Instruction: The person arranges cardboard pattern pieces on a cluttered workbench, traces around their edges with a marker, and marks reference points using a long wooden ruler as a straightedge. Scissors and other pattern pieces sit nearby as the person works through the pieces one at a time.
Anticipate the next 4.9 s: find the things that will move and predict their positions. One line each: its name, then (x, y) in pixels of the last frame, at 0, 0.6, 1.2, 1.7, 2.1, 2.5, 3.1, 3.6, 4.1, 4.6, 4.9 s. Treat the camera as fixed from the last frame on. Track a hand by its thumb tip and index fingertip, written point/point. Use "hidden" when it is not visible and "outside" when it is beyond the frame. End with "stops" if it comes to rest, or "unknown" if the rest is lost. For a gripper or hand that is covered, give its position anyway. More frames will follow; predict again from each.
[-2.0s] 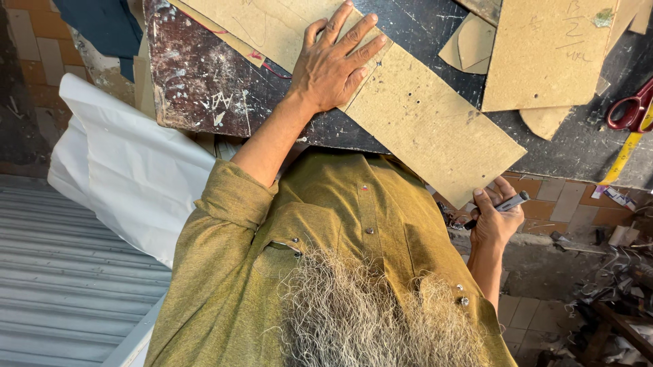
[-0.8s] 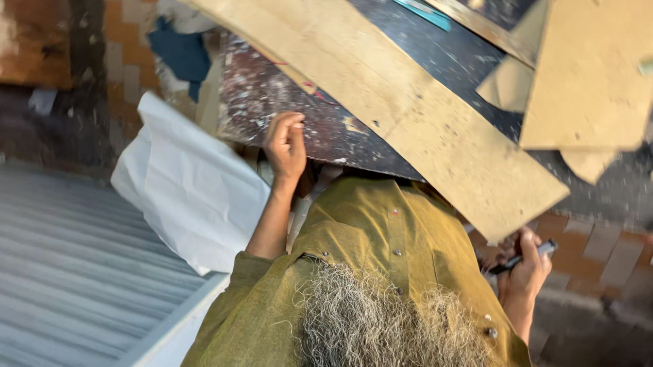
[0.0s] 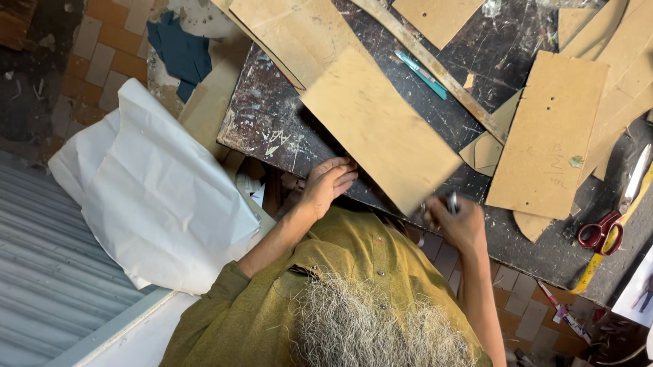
plain rectangular cardboard piece: (380, 131) (367, 111) outside hidden hidden hidden hidden hidden hidden hidden hidden
rectangular cardboard piece with green spot and writing: (548, 135) (548, 135) (548, 135) (548, 141) (541, 148) (559, 154) (469, 212) (463, 216) stops
long tapered cardboard pattern with purple smudges: (439, 15) (439, 15) (439, 15) (439, 15) (465, 15) (509, 17) (302, 102) (308, 108) (312, 113) stops
left hand: (341, 167)/(347, 162) (372, 144)/(370, 148) outside outside (453, 32)/outside outside (338, 164)/(322, 155) (343, 176)/(331, 177) (370, 203)/(406, 149) stops
right hand: (438, 201)/(441, 208) (417, 149)/(425, 133) (511, 189)/(514, 184) (535, 204)/(541, 202) (529, 207)/(567, 221) (558, 225)/(570, 234) (527, 251)/(532, 249) (531, 246)/(537, 245) stops

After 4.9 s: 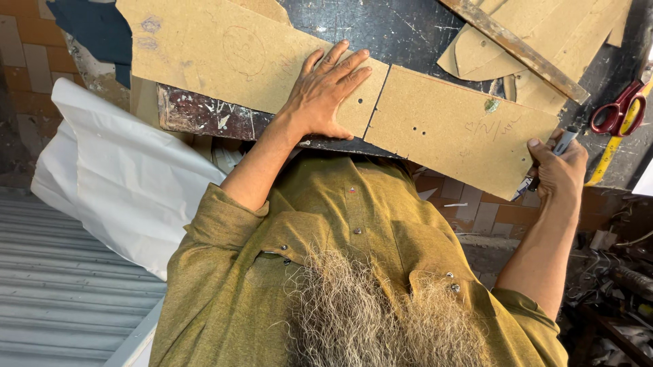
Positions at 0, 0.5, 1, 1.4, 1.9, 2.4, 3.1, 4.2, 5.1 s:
rectangular cardboard piece with green spot and writing: (459, 131) (457, 131) (445, 130) (442, 129) (457, 132) (443, 125) (456, 128) stops
long tapered cardboard pattern with purple smudges: (250, 59) (247, 57) (253, 51) (270, 49) (270, 49) (256, 43) (243, 55) stops
stack of curved cardboard patterns: (546, 36) (546, 36) (546, 36) (546, 36) (546, 36) (546, 36) outside outside outside
left hand: (348, 141)/(369, 69) (348, 143)/(369, 70) (390, 87)/(383, 56) (503, 59)/(510, 18) (454, 72)/(452, 59) (328, 96)/(316, 81) (475, 88)/(496, 37) (467, 78)/(481, 34) (473, 76)/(485, 28)
right hand: (530, 140)/(540, 137) (529, 142)/(536, 138) (520, 136)/(528, 134) (516, 132)/(522, 138) (516, 132)/(519, 134) (523, 130)/(522, 131) outside outside outside

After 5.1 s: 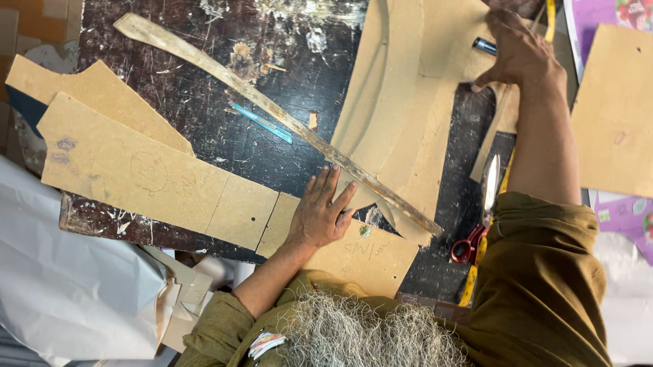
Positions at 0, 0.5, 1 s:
purple printed packaging sheet: (612, 20) outside hidden
right hand: (477, 93)/(492, 8) (489, 38)/outside unknown

